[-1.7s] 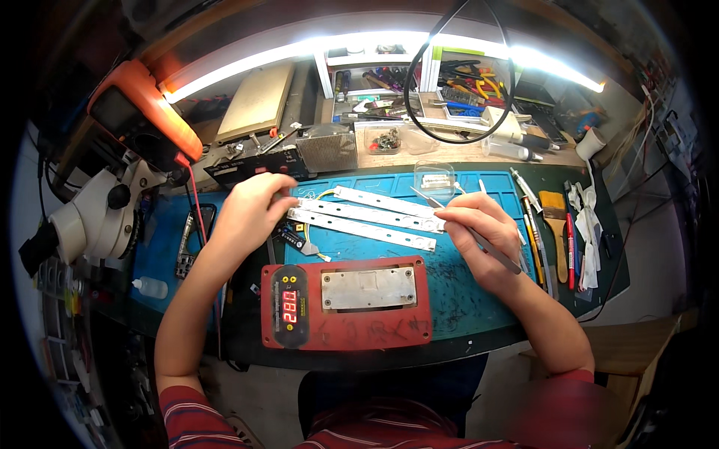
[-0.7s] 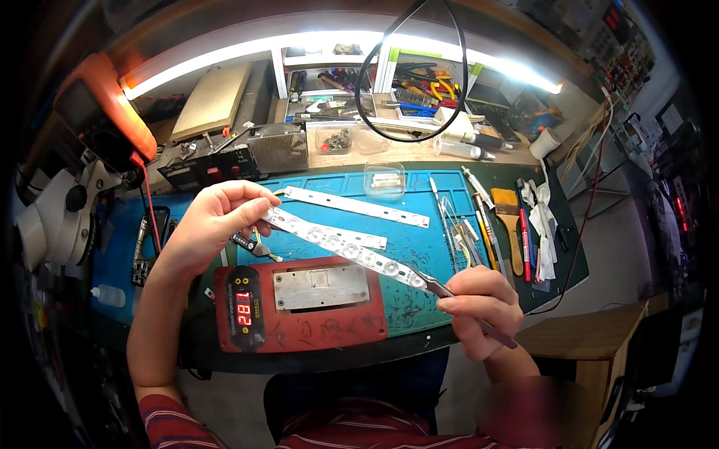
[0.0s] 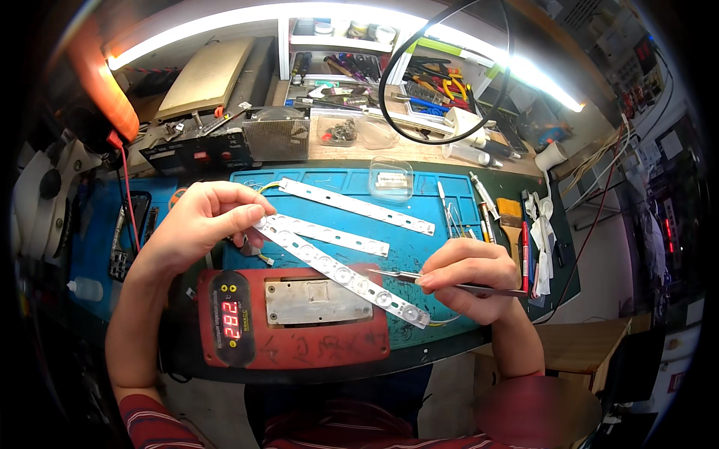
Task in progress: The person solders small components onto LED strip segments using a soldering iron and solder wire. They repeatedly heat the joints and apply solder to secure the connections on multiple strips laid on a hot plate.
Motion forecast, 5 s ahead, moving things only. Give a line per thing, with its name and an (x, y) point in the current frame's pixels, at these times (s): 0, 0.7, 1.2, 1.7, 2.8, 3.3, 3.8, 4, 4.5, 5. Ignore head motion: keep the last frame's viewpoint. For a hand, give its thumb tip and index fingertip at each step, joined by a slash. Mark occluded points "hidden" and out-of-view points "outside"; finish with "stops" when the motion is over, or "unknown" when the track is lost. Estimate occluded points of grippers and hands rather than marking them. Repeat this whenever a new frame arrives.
metal tweezers: (449, 283) (449, 291) (448, 292) (448, 292) (448, 293) (449, 295) (451, 297) (456, 284) (446, 278) (436, 270)
right hand: (434, 291)/(425, 284) (432, 299)/(417, 293) (430, 300)/(414, 293) (425, 302)/(414, 294) (424, 302)/(414, 294) unknown

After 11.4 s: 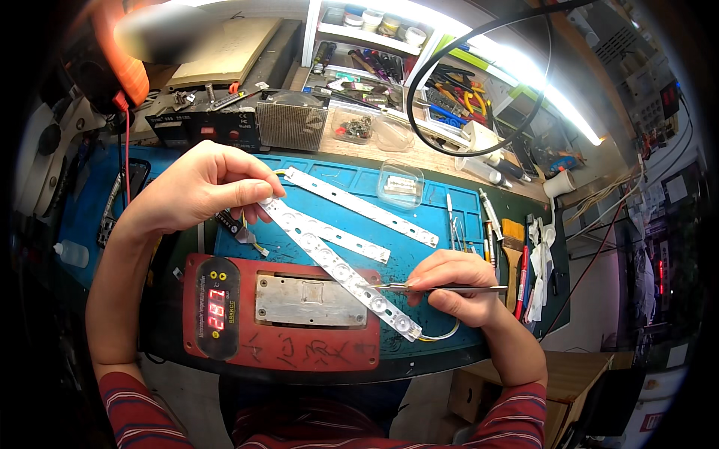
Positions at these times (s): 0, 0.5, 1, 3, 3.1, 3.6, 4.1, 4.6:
white LED strip with round lenses: (340, 272) (340, 272) (339, 271) hidden (339, 271) (339, 272) (362, 218) (372, 248)
metal tweezers: (438, 288) (440, 285) (441, 297) (437, 296) (439, 296) (439, 295) (539, 220) (533, 235)
right hand: (431, 300)/(410, 288) (439, 306)/(420, 289) (430, 307)/(416, 305) (426, 307)/(414, 305) (427, 306)/(414, 303) (429, 304)/(417, 299) (551, 223)/(540, 199) (533, 215)/(522, 194)

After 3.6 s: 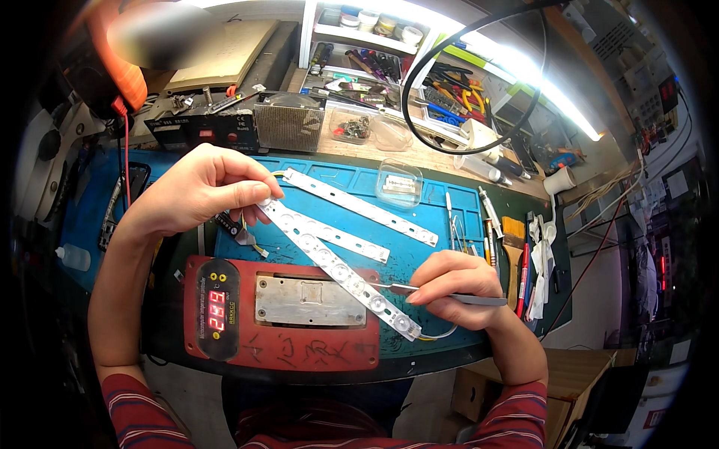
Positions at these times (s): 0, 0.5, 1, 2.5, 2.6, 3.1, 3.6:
white LED strip with round lenses: (338, 272) (360, 218) (371, 247) hidden hidden hidden hidden
metal tweezers: (438, 294) (538, 217) (533, 232) hidden hidden hidden hidden
left hand: (267, 190)/(274, 197) (273, 167)/(283, 172) (312, 198)/(314, 196) (193, 414)/(189, 405) (212, 415)/(197, 405) (206, 422)/(184, 412) unknown
right hand: (429, 303)/(416, 298) (550, 220)/(540, 196) (532, 212)/(521, 192) (407, 405)/(398, 394) (306, 440)/(284, 436) (183, 395)/(177, 384) unknown

